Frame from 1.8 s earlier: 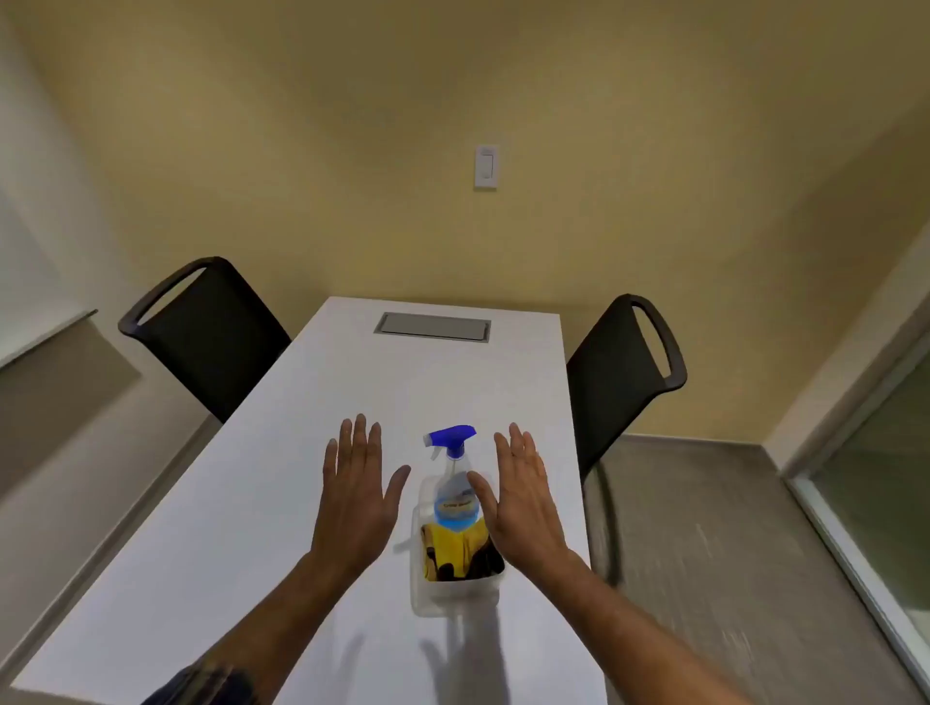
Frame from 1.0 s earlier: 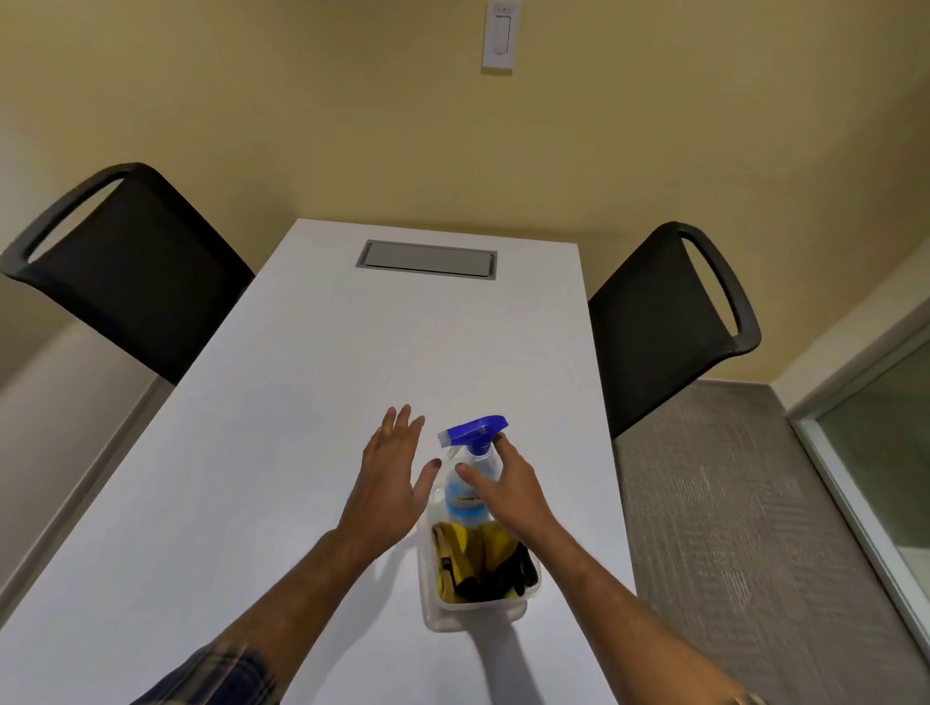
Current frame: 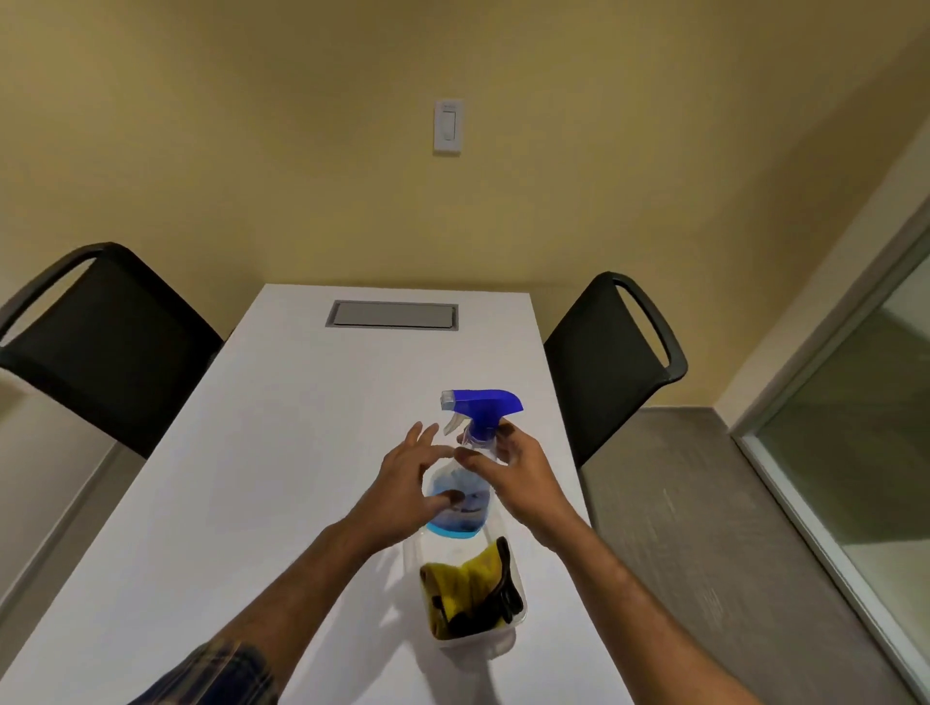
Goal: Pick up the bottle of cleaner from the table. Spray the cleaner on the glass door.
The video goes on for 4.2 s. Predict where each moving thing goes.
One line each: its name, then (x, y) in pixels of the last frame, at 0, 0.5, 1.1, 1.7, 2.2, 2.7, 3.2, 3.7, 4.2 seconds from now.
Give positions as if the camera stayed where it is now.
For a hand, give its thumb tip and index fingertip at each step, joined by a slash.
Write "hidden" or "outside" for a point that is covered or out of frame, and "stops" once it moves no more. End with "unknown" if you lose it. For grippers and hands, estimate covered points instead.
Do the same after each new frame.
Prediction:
spray bottle with blue nozzle: (465, 474) (588, 499) outside hidden hidden hidden hidden hidden hidden
left hand: (465, 488)/(458, 441) (587, 522)/(604, 454) outside unknown
right hand: (461, 447)/(475, 425) (581, 448)/(606, 411) outside unknown

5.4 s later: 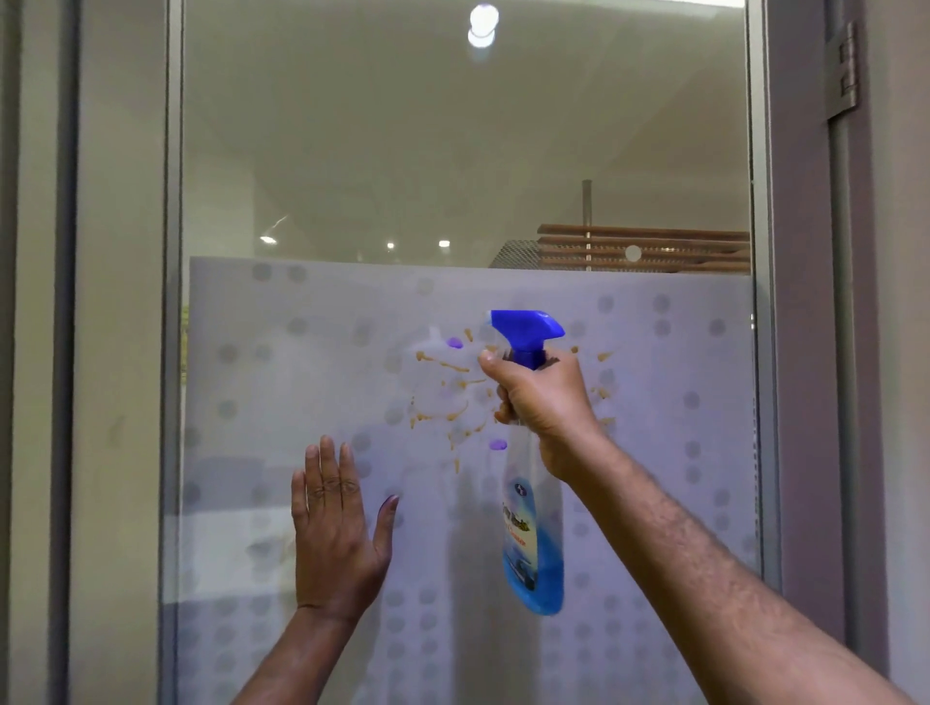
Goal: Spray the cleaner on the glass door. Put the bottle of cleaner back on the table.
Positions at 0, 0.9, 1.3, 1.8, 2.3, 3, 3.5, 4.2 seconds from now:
spray bottle with blue nozzle: (530, 480) (602, 653) (660, 696) outside hidden hidden hidden hidden
left hand: (384, 492)/(336, 447) (384, 493)/(335, 447) (459, 568)/(435, 509) outside unknown
right hand: (486, 352)/(497, 362) (564, 520)/(568, 529) (600, 551)/(600, 552) outside/(565, 694) unknown

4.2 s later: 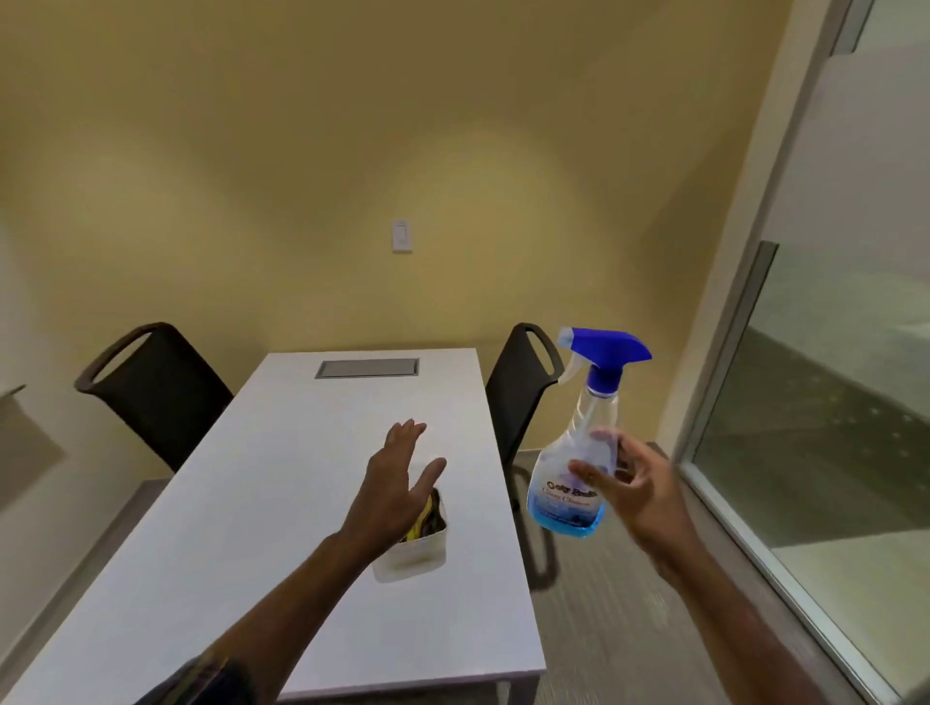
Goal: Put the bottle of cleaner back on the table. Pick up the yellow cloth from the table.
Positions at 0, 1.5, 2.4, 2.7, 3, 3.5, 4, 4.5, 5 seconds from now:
spray bottle with blue nozzle: (584, 440) (415, 402) (401, 428) stops
yellow cloth with black trim: (424, 519) (424, 519) (424, 519) (424, 519) (424, 519) (424, 519) (410, 522) (411, 500) (421, 460)
left hand: (438, 461)/(423, 423) (381, 456)/(371, 436) (384, 475)/(376, 462) (382, 474)/(377, 468) (383, 472)/(379, 469) (396, 498)/(381, 478) (401, 503)/(382, 481) (402, 503)/(382, 484) (396, 460)/(378, 466)
right hand: (574, 463)/(586, 435) (414, 412)/(420, 398) (401, 436)/(406, 423) (399, 439)/(404, 426) (403, 441)/(412, 426) (404, 495)/(398, 479) (414, 516)/(409, 503) (423, 490)/(414, 481) (432, 458)/(427, 447)

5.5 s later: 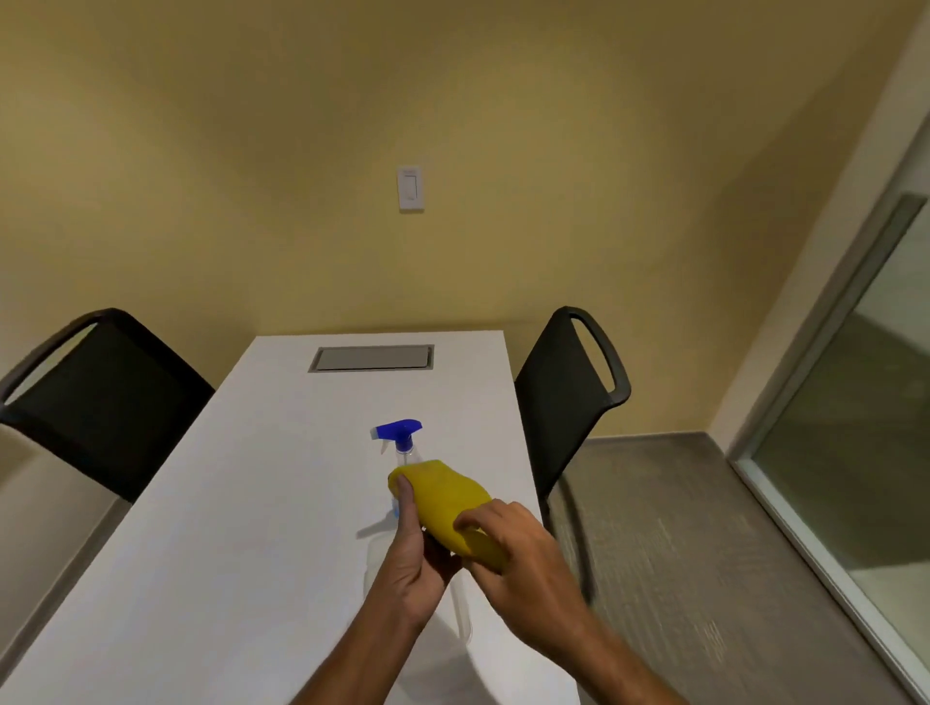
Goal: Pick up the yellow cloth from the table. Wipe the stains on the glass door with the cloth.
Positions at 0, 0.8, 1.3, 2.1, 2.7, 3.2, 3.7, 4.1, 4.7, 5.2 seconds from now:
yellow cloth with black trim: (450, 512) (666, 595) outside hidden hidden hidden hidden hidden hidden hidden
left hand: (407, 484)/(447, 492) (638, 489)/(683, 530) outside unknown
right hand: (458, 565)/(454, 525) (704, 566)/(741, 553) outside unknown

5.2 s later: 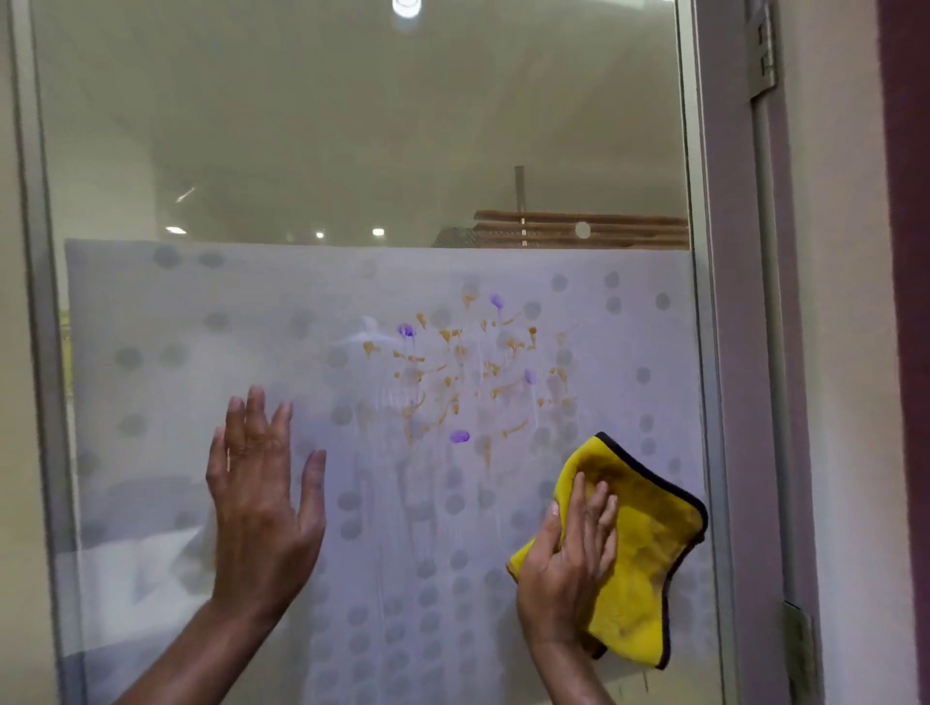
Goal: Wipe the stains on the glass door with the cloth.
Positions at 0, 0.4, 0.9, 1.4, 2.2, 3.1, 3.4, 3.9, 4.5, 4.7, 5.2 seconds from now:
yellow cloth with black trim: (618, 549) (625, 543) (460, 503) (552, 562) (430, 332) (603, 527) (610, 391) (361, 394) (607, 517) (609, 405) (375, 349)
left hand: (310, 457)/(278, 409) (301, 447)/(265, 396) (287, 448)/(256, 399) (300, 447)/(256, 399) (306, 448)/(252, 398) (304, 452)/(253, 401) (304, 450)/(254, 400) (273, 456)/(209, 400) (303, 452)/(256, 401) (305, 452)/(259, 400) (263, 464)/(198, 402)
right hand: (553, 507)/(583, 478) (578, 487)/(610, 474) (378, 506)/(399, 451) (482, 575)/(527, 512) (373, 365)/(372, 285) (545, 521)/(582, 468) (566, 342)/(591, 321) (291, 440)/(284, 381) (569, 472)/(592, 442) (563, 356)/(584, 330) (304, 382)/(292, 312)

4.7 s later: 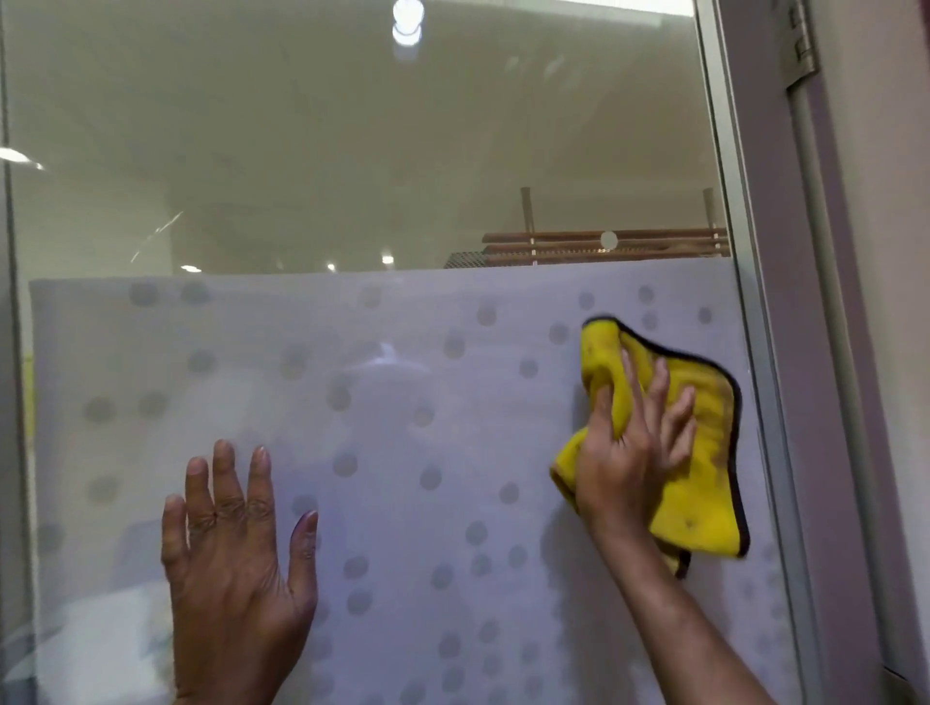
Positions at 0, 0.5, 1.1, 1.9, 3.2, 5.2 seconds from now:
yellow cloth with black trim: (658, 440) (379, 387) (617, 643) (503, 316) (728, 612) outside
left hand: (301, 514)/(247, 453) (244, 538)/(169, 463) (304, 524)/(252, 465) (305, 522)/(251, 464) (303, 569)/(243, 501) outside
right hand: (600, 384)/(620, 352) (298, 430)/(282, 349) (553, 653)/(573, 587) (418, 303)/(432, 247) (705, 543)/(721, 539) (487, 703)/(449, 700)

